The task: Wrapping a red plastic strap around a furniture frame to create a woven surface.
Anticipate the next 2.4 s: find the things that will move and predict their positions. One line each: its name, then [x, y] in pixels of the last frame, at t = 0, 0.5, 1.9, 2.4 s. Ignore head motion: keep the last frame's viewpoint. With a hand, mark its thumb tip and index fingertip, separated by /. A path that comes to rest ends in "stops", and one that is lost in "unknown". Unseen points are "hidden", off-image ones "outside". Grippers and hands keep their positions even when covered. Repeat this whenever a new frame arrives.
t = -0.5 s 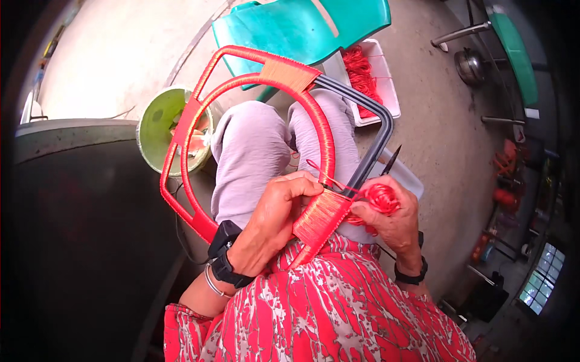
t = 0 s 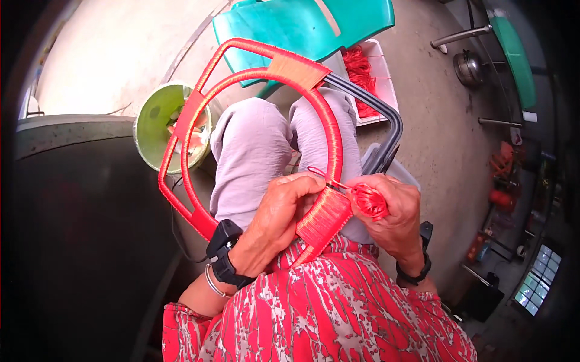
small bundle of red plastic strap: [369, 201] [364, 205] [384, 215] [387, 196]
left hand: [317, 183]/[324, 186] [316, 177]/[326, 183] [305, 173]/[316, 182] [304, 172]/[314, 181]
right hand: [350, 200]/[355, 184] [343, 210]/[355, 194] [366, 214]/[368, 224] [368, 193]/[364, 197]

